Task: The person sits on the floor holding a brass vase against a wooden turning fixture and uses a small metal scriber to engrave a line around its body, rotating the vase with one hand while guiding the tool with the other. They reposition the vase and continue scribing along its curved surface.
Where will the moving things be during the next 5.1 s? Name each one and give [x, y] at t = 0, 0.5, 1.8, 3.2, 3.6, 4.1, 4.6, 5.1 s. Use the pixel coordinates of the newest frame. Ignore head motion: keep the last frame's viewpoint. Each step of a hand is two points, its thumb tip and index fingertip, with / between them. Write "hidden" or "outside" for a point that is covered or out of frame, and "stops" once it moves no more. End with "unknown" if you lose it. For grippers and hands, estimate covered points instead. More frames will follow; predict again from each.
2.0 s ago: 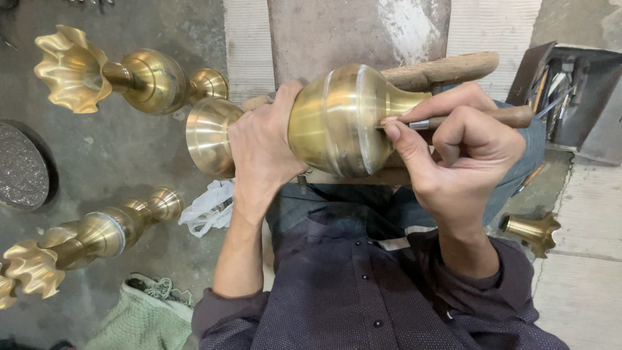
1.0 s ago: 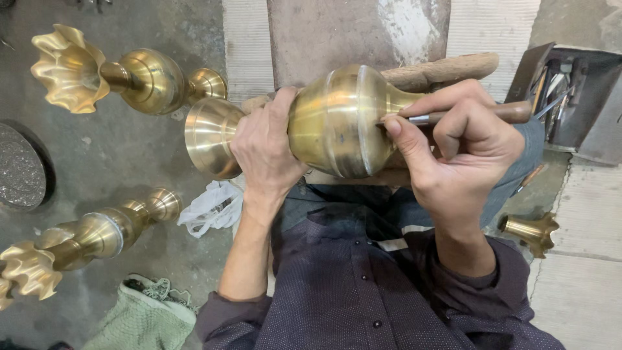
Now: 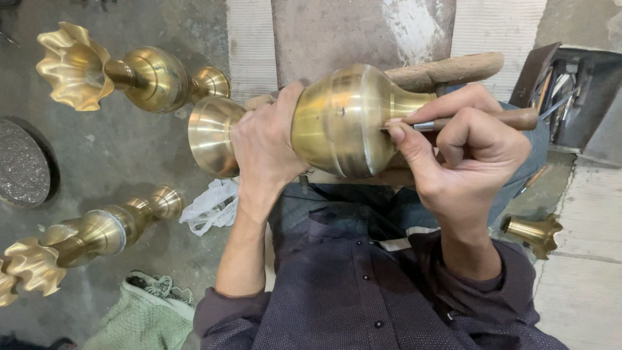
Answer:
left hand: [324, 123]/[304, 87] [324, 120]/[304, 86] [310, 136]/[300, 81] [318, 124]/[301, 89] [307, 134]/[305, 94] [318, 120]/[300, 87] [324, 126]/[304, 96] [310, 116]/[300, 92]
right hand: [395, 124]/[442, 167] [396, 119]/[442, 160] [399, 119]/[448, 155] [397, 121]/[423, 145] [396, 123]/[425, 151] [393, 119]/[422, 144] [392, 125]/[427, 154] [394, 119]/[427, 149]

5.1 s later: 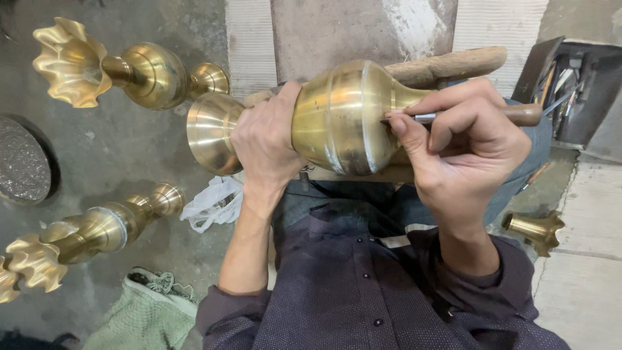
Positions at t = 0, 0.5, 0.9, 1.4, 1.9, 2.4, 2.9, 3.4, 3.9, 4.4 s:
brass vase with plain narrow neck: [318, 121] [317, 121] [317, 120] [319, 121] [318, 121] [317, 121] [316, 119] [311, 110] [284, 104] [323, 146]
metal scriber with wooden handle: [462, 118] [462, 124] [461, 123] [462, 123] [463, 122] [462, 127] [458, 127] [518, 174] [512, 173] [501, 177]
left hand: [310, 112]/[300, 88] [319, 121]/[303, 84] [319, 129]/[303, 88] [319, 119]/[301, 86] [322, 124]/[304, 90] [321, 128]/[303, 90] [318, 129]/[305, 90] [307, 122]/[300, 82] [301, 141]/[263, 86] [366, 190]/[350, 145]
right hand: [395, 116]/[429, 146] [393, 122]/[432, 158] [394, 119]/[433, 154] [396, 121]/[438, 157] [394, 121]/[438, 159] [397, 130]/[442, 168] [393, 125]/[437, 164] [477, 169]/[504, 205] [477, 171]/[503, 198] [470, 179]/[491, 196]

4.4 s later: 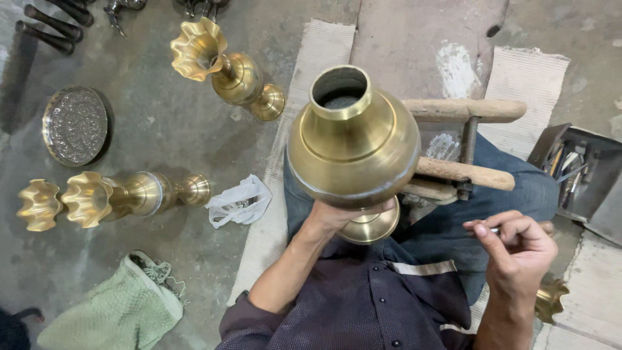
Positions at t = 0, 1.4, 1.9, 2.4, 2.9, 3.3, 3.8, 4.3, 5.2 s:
brass vase with plain narrow neck: [356, 165] [394, 181] [399, 178] [418, 156] [433, 141] [425, 137] [420, 144] [418, 146] [414, 149]
metal scriber with wooden handle: [509, 229] [478, 254] [529, 263] [570, 228] [576, 196] [573, 181] [482, 156] stops
left hand: [387, 211]/[378, 170] [420, 233]/[420, 197] [412, 242]/[441, 191] [443, 228]/[462, 179] [421, 214]/[432, 199] [354, 154]/[324, 92] [365, 186]/[348, 103] [369, 197]/[352, 107] [358, 186]/[347, 106]
right hand: [481, 227]/[499, 246] [452, 252]/[454, 238] [501, 241]/[505, 230] [539, 204]/[546, 194] [554, 158]/[559, 156] [516, 159]/[577, 134] [442, 145]/[479, 130] [443, 150]/[462, 157] [443, 148]/[464, 158]

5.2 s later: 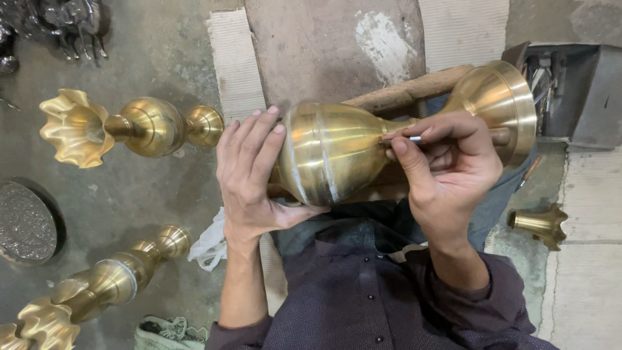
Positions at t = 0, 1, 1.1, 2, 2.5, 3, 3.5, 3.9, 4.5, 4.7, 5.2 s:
left hand: [328, 198]/[280, 128] [337, 186]/[291, 133] [341, 180]/[303, 129] [345, 191]/[296, 113] [340, 185]/[307, 116] [352, 189]/[302, 127] [349, 184]/[308, 109] [359, 192]/[301, 119] [348, 194]/[307, 108] [354, 193]/[300, 112] [348, 189]/[310, 112]
right hand: [401, 136]/[427, 142] [395, 138]/[430, 161] [394, 137]/[429, 162] [393, 136]/[428, 164] [394, 137]/[431, 167] [392, 137]/[430, 167] [394, 137]/[432, 167] [392, 135]/[433, 165] [395, 139]/[436, 171] stops

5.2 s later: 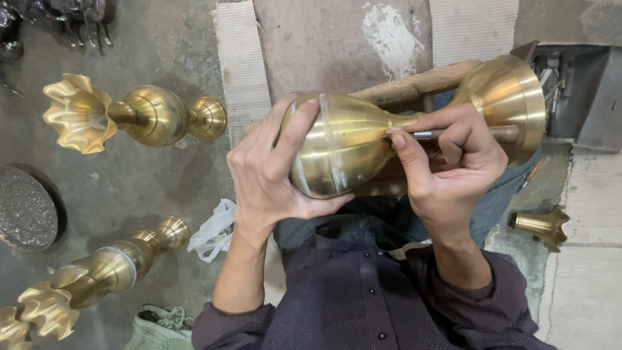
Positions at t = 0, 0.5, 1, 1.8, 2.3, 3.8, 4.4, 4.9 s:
left hand: [350, 183]/[314, 104] [358, 196]/[314, 117] [349, 186]/[312, 95] [353, 182]/[314, 102] [356, 194]/[316, 124] [351, 186]/[314, 94] [353, 181]/[311, 100] [360, 194]/[312, 109]

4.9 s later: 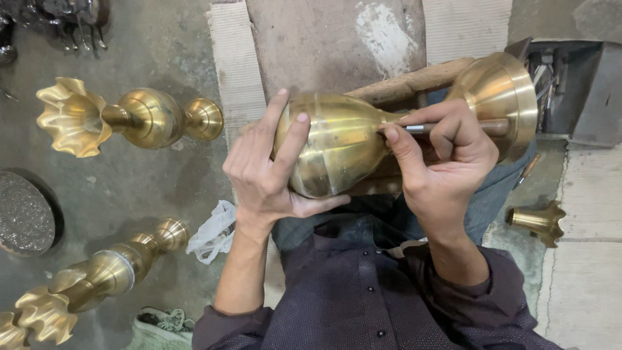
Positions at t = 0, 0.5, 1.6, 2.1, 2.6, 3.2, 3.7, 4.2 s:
metal scriber with wooden handle: [443, 127] [443, 133] [443, 132] [443, 127] [444, 132] [446, 127] [445, 132] [470, 154]
left hand: [357, 193]/[307, 109] [348, 179]/[305, 94] [350, 179]/[306, 95] [352, 193]/[303, 111] [348, 182]/[303, 102] [352, 188]/[304, 107] [348, 180]/[303, 95] [348, 184]/[300, 87]
right hand: [393, 124]/[428, 158] [391, 134]/[435, 169] [391, 130]/[434, 168] [393, 125]/[425, 157] [391, 131]/[434, 168] [392, 125]/[429, 160] [391, 131]/[433, 170] [424, 139]/[458, 169]

